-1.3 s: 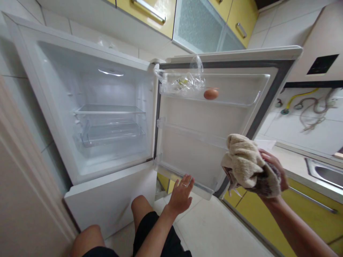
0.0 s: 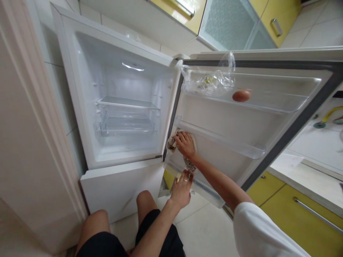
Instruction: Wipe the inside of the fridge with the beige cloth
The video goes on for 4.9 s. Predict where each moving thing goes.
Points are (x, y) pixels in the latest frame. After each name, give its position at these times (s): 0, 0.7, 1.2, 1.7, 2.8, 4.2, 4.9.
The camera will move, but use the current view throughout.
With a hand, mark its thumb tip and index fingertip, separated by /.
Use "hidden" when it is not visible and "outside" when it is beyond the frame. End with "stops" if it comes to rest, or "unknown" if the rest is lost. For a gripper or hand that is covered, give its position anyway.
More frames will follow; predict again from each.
beige cloth: (182, 148) (181, 162) (183, 172) (210, 187) hidden (211, 188) (169, 159)
right hand: (178, 142)/(174, 137) (175, 159)/(170, 157) (181, 170)/(176, 168) (202, 185)/(197, 183) unknown

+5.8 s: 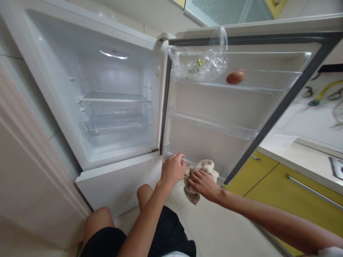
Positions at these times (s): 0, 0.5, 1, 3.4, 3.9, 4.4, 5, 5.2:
beige cloth: (200, 178) (234, 184) (225, 196) (180, 187) (200, 171) (224, 151) (187, 135) (179, 133)
left hand: (183, 161)/(184, 158) (188, 173)/(190, 161) (188, 175)/(191, 161) (168, 162)/(167, 155) (171, 165)/(169, 150) (171, 167)/(169, 153) (172, 168)/(171, 155) (172, 168)/(171, 154)
right hand: (191, 183)/(189, 181) (237, 189)/(236, 177) (232, 184)/(233, 179) (189, 179)/(184, 181) unknown

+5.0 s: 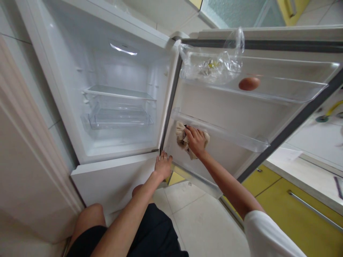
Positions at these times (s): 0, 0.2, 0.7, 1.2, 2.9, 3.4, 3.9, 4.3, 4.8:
beige cloth: (190, 138) (182, 136) (183, 148) (202, 167) (188, 140) (196, 148) (206, 158) (264, 179) (258, 182)
left hand: (171, 171)/(171, 157) (171, 171)/(171, 156) (167, 173)/(169, 156) (165, 173)/(170, 156) (168, 176)/(169, 156) (168, 177)/(169, 155) (165, 175)/(169, 155) stops
right hand: (187, 135)/(183, 130) (177, 133)/(173, 130) (174, 152)/(170, 151) (194, 170)/(193, 171) (202, 126)/(196, 127) unknown

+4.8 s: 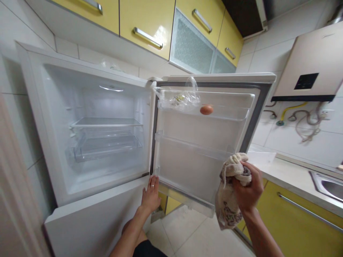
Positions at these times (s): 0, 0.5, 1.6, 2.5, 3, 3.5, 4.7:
beige cloth: (233, 188) (187, 168) hidden (194, 173) (221, 186) (194, 191) (140, 184)
left hand: (155, 198)/(157, 178) (156, 198)/(157, 178) (155, 200)/(159, 181) (155, 200)/(157, 178) (156, 200)/(157, 177) (154, 193)/(154, 182) (152, 201)/(137, 182)
right hand: (233, 172)/(239, 163) (179, 153)/(175, 146) unknown

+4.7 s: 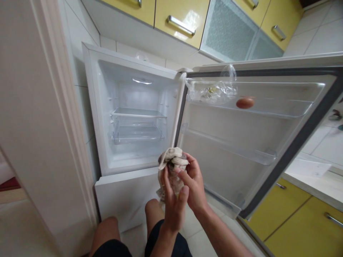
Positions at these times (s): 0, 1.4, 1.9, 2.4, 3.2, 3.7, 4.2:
beige cloth: (171, 168) (178, 108) (193, 121) (224, 130) (227, 133) (196, 117) (215, 117)
left hand: (182, 185)/(167, 166) (179, 105)/(169, 99) (199, 112)/(193, 105) (238, 127)/(232, 118) (228, 138)/(232, 138) (191, 116)/(195, 111) (208, 107)/(202, 108)

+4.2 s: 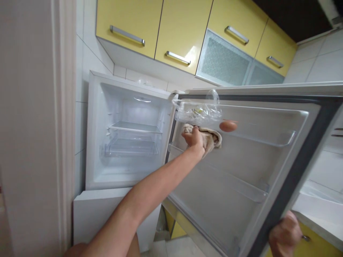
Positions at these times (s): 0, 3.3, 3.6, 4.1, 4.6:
beige cloth: (204, 138) hidden (176, 126) (177, 137) (165, 162)

